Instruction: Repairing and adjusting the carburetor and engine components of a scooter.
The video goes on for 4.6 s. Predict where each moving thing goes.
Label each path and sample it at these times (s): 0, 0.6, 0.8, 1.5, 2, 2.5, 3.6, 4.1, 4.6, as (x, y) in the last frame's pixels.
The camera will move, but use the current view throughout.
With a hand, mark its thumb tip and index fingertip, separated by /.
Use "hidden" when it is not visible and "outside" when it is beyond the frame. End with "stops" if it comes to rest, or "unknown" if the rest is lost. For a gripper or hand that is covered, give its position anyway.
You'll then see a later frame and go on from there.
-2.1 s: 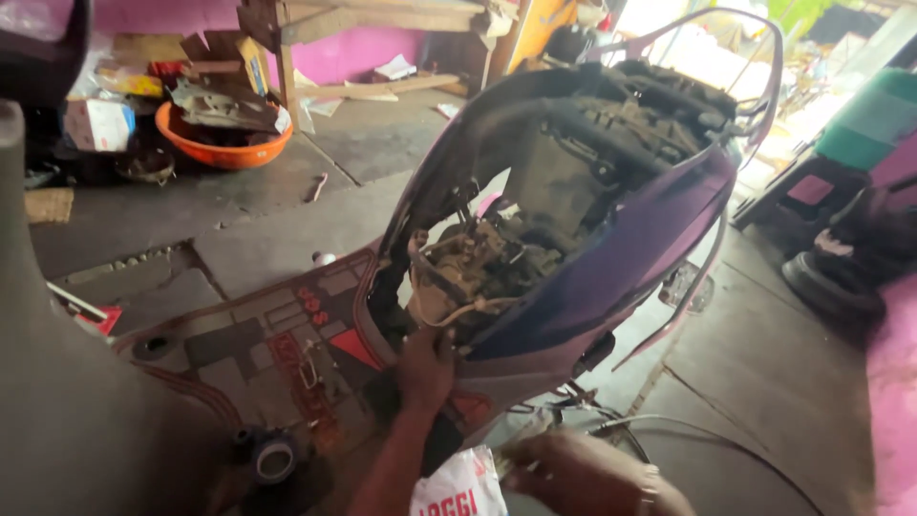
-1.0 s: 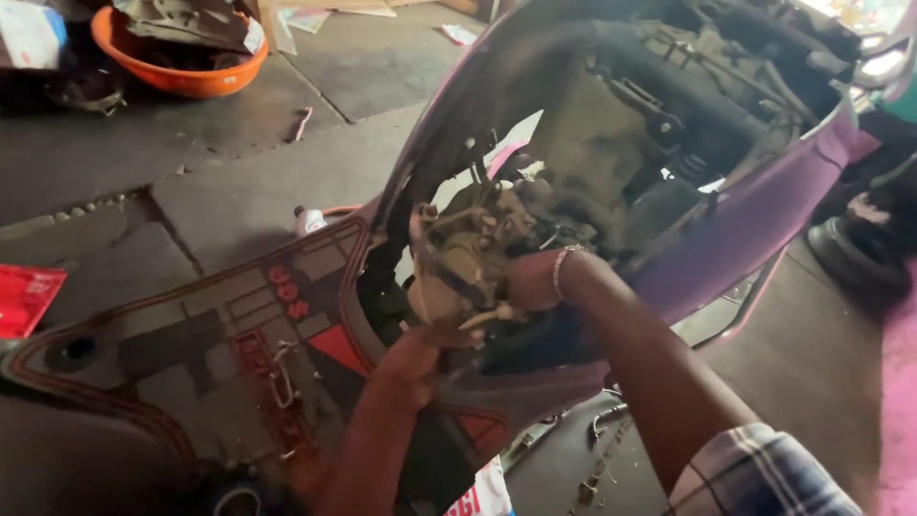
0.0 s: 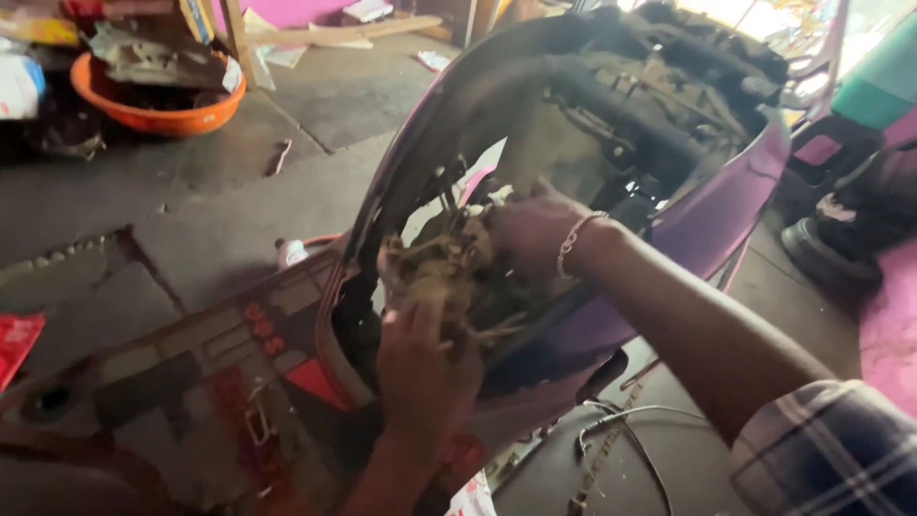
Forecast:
throttle cable with metal end: hidden (510, 247) (501, 228) (483, 219) (493, 229) (485, 221) (506, 204) (510, 219) (435, 187)
left hand: (445, 322)/(439, 304) (493, 282)/(495, 256) (492, 268)/(490, 237) (472, 219)/(472, 209) (476, 228)/(476, 214) (487, 250)/(469, 196) (512, 210)/(501, 205) (519, 223)/(506, 227) (439, 207)/(442, 207)
right hand: (517, 268)/(493, 259) (518, 228)/(507, 230) (517, 224)/(502, 222) (502, 256)/(513, 231) (502, 250)/(526, 231) (496, 230)/(509, 211) (557, 227)/(549, 218) unknown

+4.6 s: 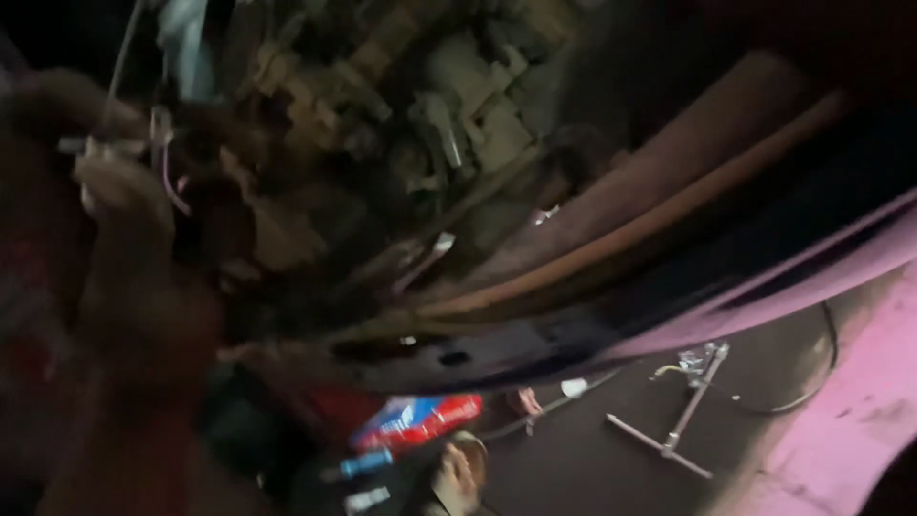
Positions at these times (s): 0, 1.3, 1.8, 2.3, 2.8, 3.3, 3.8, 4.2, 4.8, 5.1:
throttle cable with metal end: (97, 149) (184, 321) (182, 329) (263, 358) (256, 325) (309, 313) (295, 310) (291, 316) (319, 312) (392, 322)
left hand: (141, 202)/(162, 161) (196, 325)/(205, 295) (188, 322)/(206, 294) (276, 351)/(258, 322) (263, 323)/(266, 301) (286, 322)/(265, 296) (284, 317)/(265, 294) (293, 319)/(261, 301) (279, 317)/(246, 298) (362, 348)/(337, 304)

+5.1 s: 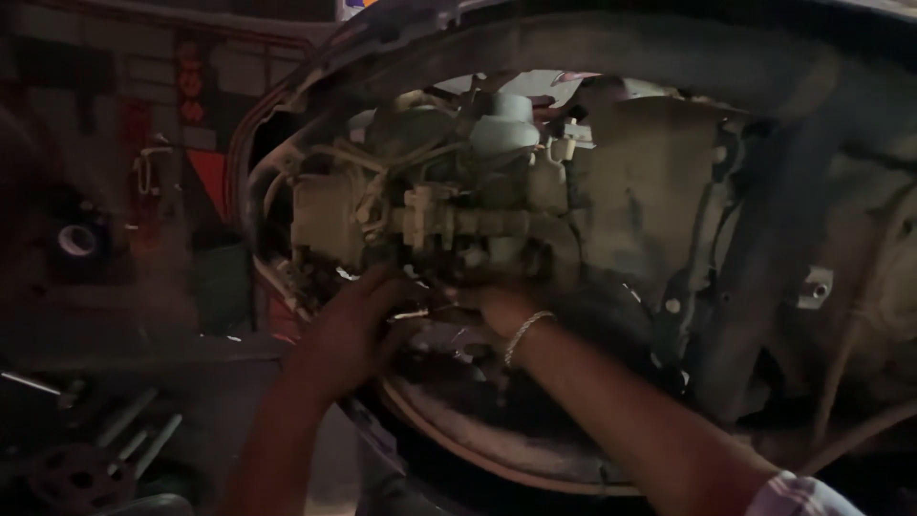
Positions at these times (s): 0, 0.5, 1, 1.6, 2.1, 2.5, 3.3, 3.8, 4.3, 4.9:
throttle cable with metal end: (417, 312) (415, 316) (398, 324) (403, 328) (412, 323) (413, 318) (416, 308) (399, 317) (383, 325) (407, 350)
left hand: (410, 327)/(420, 292) (421, 333)/(425, 298) (408, 330)/(412, 302) (408, 347)/(406, 315) (404, 335)/(390, 308) (390, 322)/(382, 300) (378, 330)/(381, 294) (383, 336)/(390, 306) (388, 339)/(396, 299) (409, 272)/(401, 262)
right hand: (449, 288)/(444, 284) (448, 275)/(446, 279) (464, 244)/(461, 253) (467, 239)/(458, 225) (461, 265)/(475, 255) (491, 249)/(502, 237) (494, 246)/(478, 230) (469, 272)/(457, 250) (436, 248)/(425, 252) (459, 249)/(454, 250)

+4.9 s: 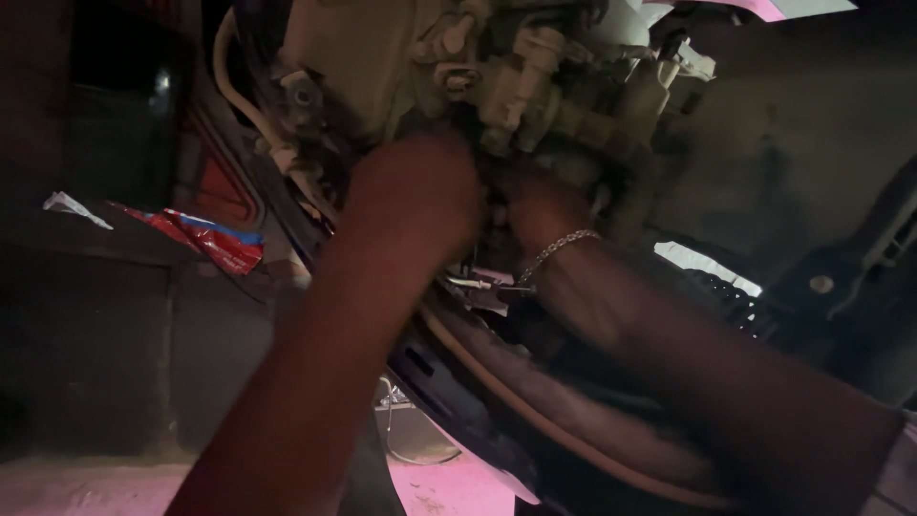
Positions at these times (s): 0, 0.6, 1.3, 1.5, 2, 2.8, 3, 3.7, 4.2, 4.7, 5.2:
left hand: (467, 185)/(453, 172) (467, 194)/(452, 179) (479, 183)/(452, 164) (482, 185)/(455, 166) (466, 169)/(457, 154) (455, 165)/(443, 153) (473, 169)/(443, 154) (442, 144)/(442, 136) (439, 144)/(436, 138) (486, 195)/(452, 165) (467, 187)/(447, 163)
right hand: (501, 181)/(487, 184) (504, 189)/(500, 178) (505, 185)/(496, 186) (511, 195)/(501, 187) (504, 175)/(522, 163) (514, 171)/(530, 159) (510, 170)/(525, 161) (511, 168)/(534, 161) (495, 178)/(517, 162) (493, 178)/(527, 162) (479, 173)/(512, 157)

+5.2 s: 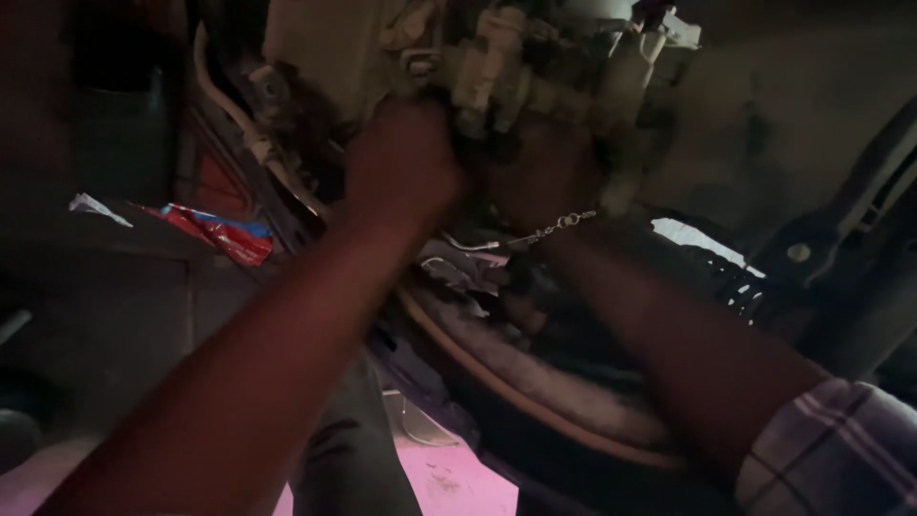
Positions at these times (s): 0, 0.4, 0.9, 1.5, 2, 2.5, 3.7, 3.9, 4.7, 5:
throttle cable with metal end: (480, 245) (480, 245) (480, 245) (480, 245) (480, 245) (453, 181) (479, 193) (474, 190) hidden hidden
left hand: (458, 159)/(439, 137) (429, 151)/(428, 140) (419, 138)/(411, 140) (458, 155)/(425, 125) (472, 167)/(444, 121) (449, 193)/(445, 169) (421, 176)/(416, 169) (426, 180)/(414, 169) (438, 158)/(429, 143) (434, 152)/(429, 139)
right hand: (470, 145)/(504, 128) (473, 153)/(507, 137) (469, 147)/(496, 133) (484, 177)/(517, 166) (474, 136)/(457, 147) (465, 174)/(451, 183) (511, 176)/(492, 185) (505, 169)/(499, 166) (517, 154)/(520, 138) (513, 154)/(519, 151)

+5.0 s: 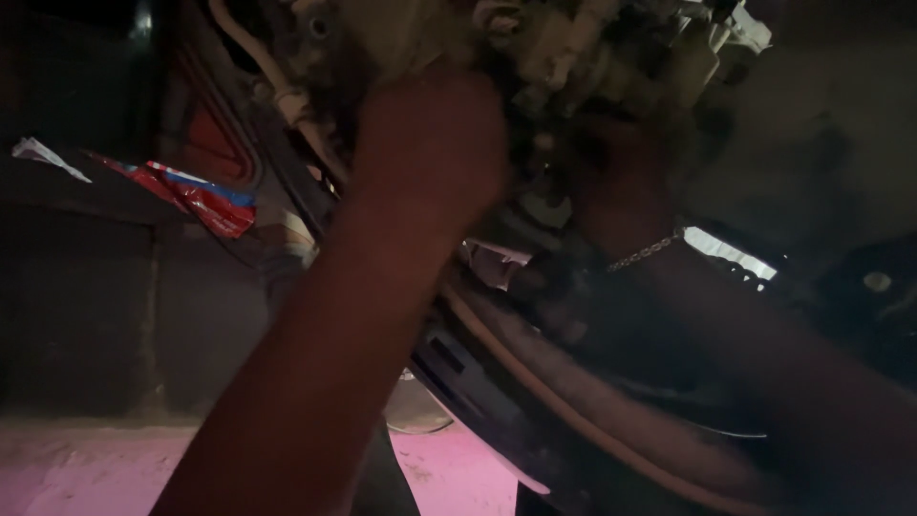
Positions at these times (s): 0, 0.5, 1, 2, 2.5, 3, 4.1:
left hand: (475, 140)/(470, 125) (461, 134)/(458, 133) (462, 152)/(455, 133) (458, 147)/(446, 137) (437, 163)/(422, 160) (472, 201)/(427, 165) (483, 193)/(453, 136)
right hand: (556, 150)/(559, 147) (533, 145)/(555, 145) (529, 153)/(540, 143) (523, 157)/(533, 139) (527, 180)/(527, 166) (496, 195)/(496, 167) (493, 186)/(491, 180)

